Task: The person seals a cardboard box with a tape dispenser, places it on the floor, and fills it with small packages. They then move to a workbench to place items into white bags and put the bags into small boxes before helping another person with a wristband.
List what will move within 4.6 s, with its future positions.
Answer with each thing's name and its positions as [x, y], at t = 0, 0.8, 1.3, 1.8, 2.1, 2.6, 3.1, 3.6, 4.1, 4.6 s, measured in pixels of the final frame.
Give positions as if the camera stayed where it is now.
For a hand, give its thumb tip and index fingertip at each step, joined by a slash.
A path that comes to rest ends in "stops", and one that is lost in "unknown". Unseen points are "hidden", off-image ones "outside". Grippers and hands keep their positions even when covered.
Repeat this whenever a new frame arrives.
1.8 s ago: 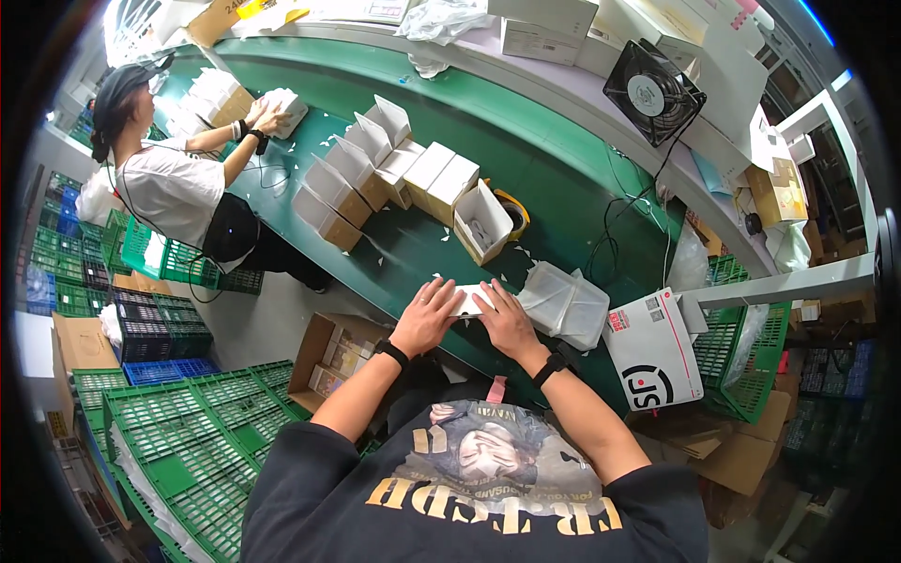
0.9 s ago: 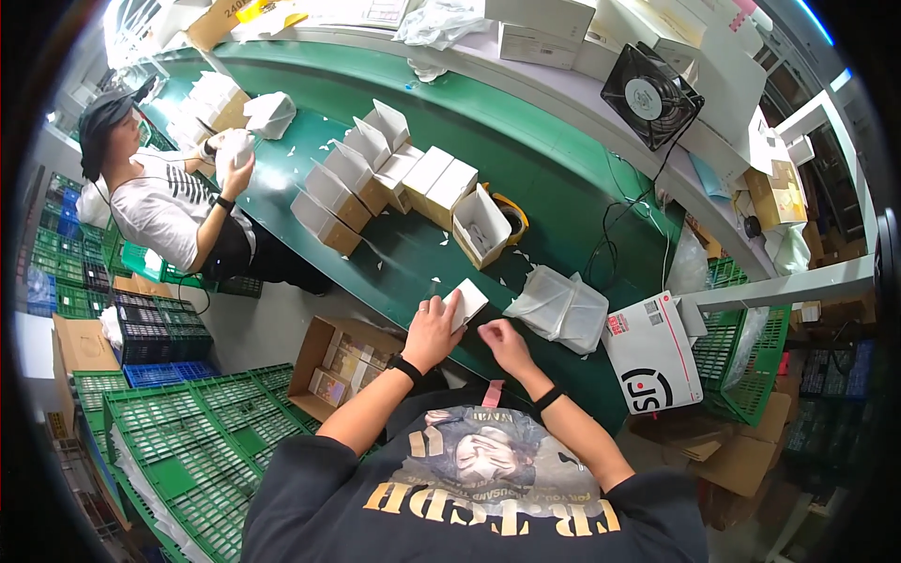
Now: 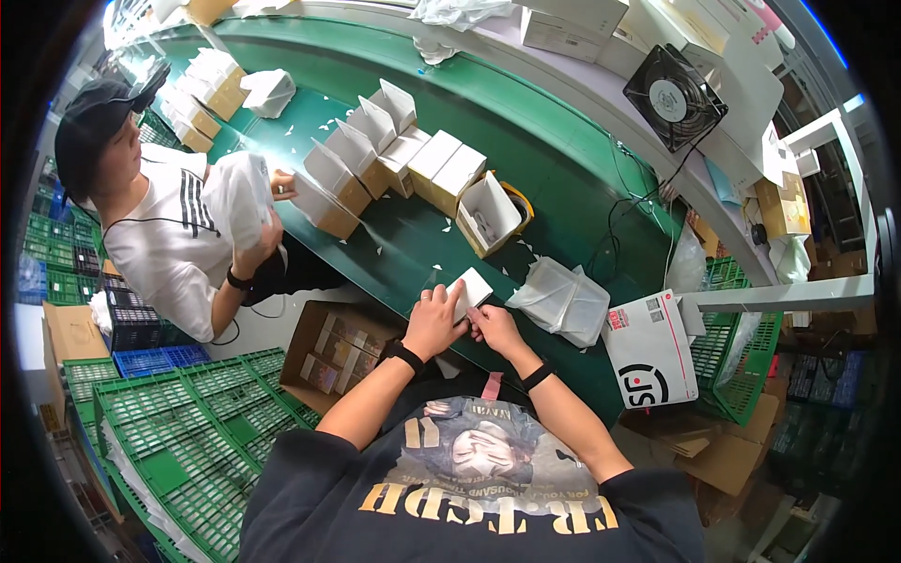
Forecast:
small white and yellow box: [472, 293] [472, 311] [423, 374] [360, 363] [356, 337] [346, 361] hidden hidden hidden hidden
item in white plastic bag: [545, 293] [545, 293] [545, 293] [545, 293] [545, 293] [545, 293] [545, 293] [545, 293] [549, 293] [510, 321]
left hand: [464, 321]/[458, 281] [474, 326]/[460, 297] [401, 366]/[395, 344] [374, 417]/[372, 412] [414, 435]/[411, 430] [414, 443]/[412, 439] [334, 401]/[332, 392] [422, 349]/[421, 344] [543, 286]/[523, 283] [488, 339]/[491, 302]
right hand: [469, 308]/[472, 325] [501, 332]/[509, 321] [440, 377]/[432, 351] [364, 361]/[374, 351] [357, 337]/[366, 325] [344, 350]/[350, 345] [434, 356]/[434, 348] [583, 316]/[590, 312] [539, 324]/[551, 316] [507, 345]/[525, 316]

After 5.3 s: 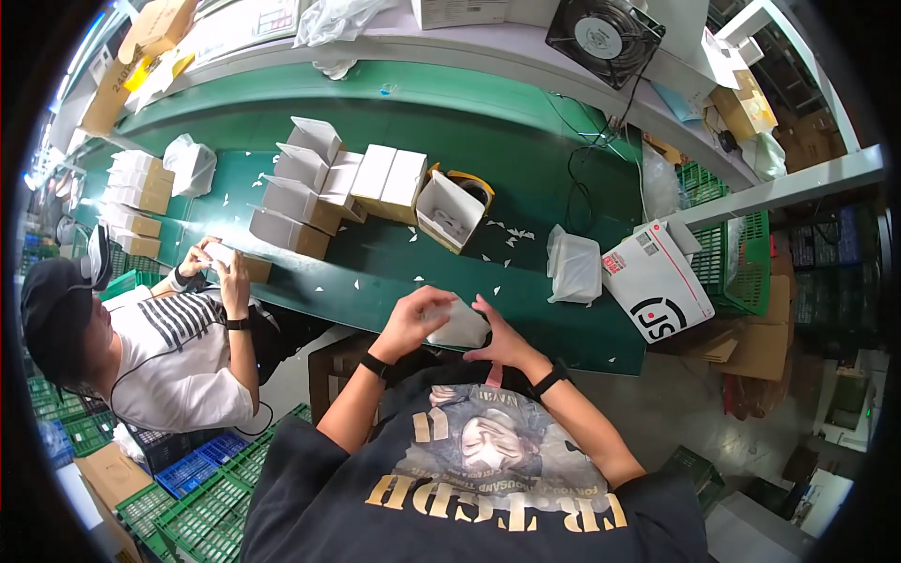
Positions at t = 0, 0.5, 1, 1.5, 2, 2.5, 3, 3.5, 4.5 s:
left hand: [447, 316]/[451, 292] [448, 320]/[446, 303] [443, 313]/[445, 308] [420, 299]/[418, 292] [371, 274]/[385, 262] [377, 266]/[389, 265] [410, 315]/[418, 317] [412, 313]/[421, 315] unknown
right hand: [469, 344]/[474, 304] [482, 324]/[481, 306] [486, 316]/[485, 305] [501, 308]/[502, 296] [522, 295]/[529, 275] [375, 372]/[357, 360] [415, 399]/[403, 394] stops

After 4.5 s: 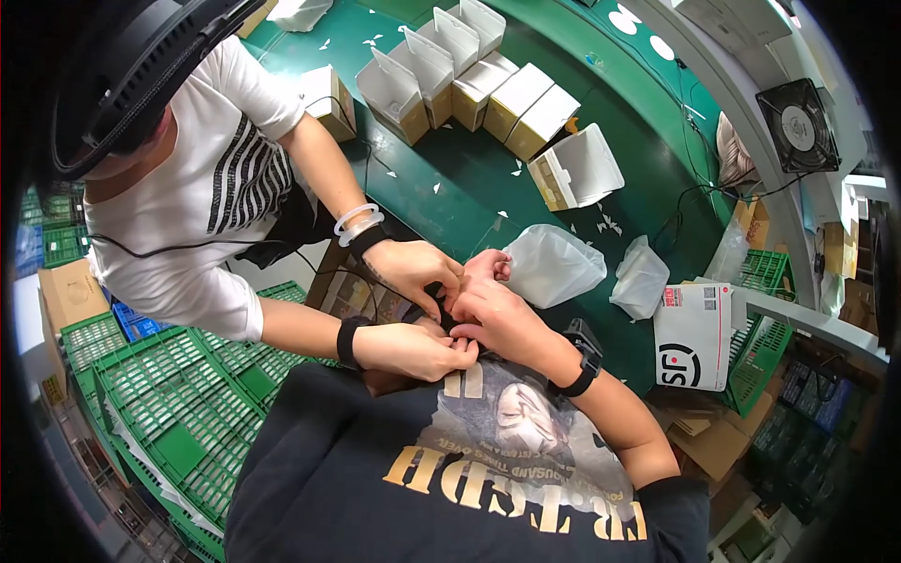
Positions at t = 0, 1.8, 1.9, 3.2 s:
right hand: [462, 333]/[457, 320] [504, 297]/[501, 298] [504, 298]/[501, 298] unknown

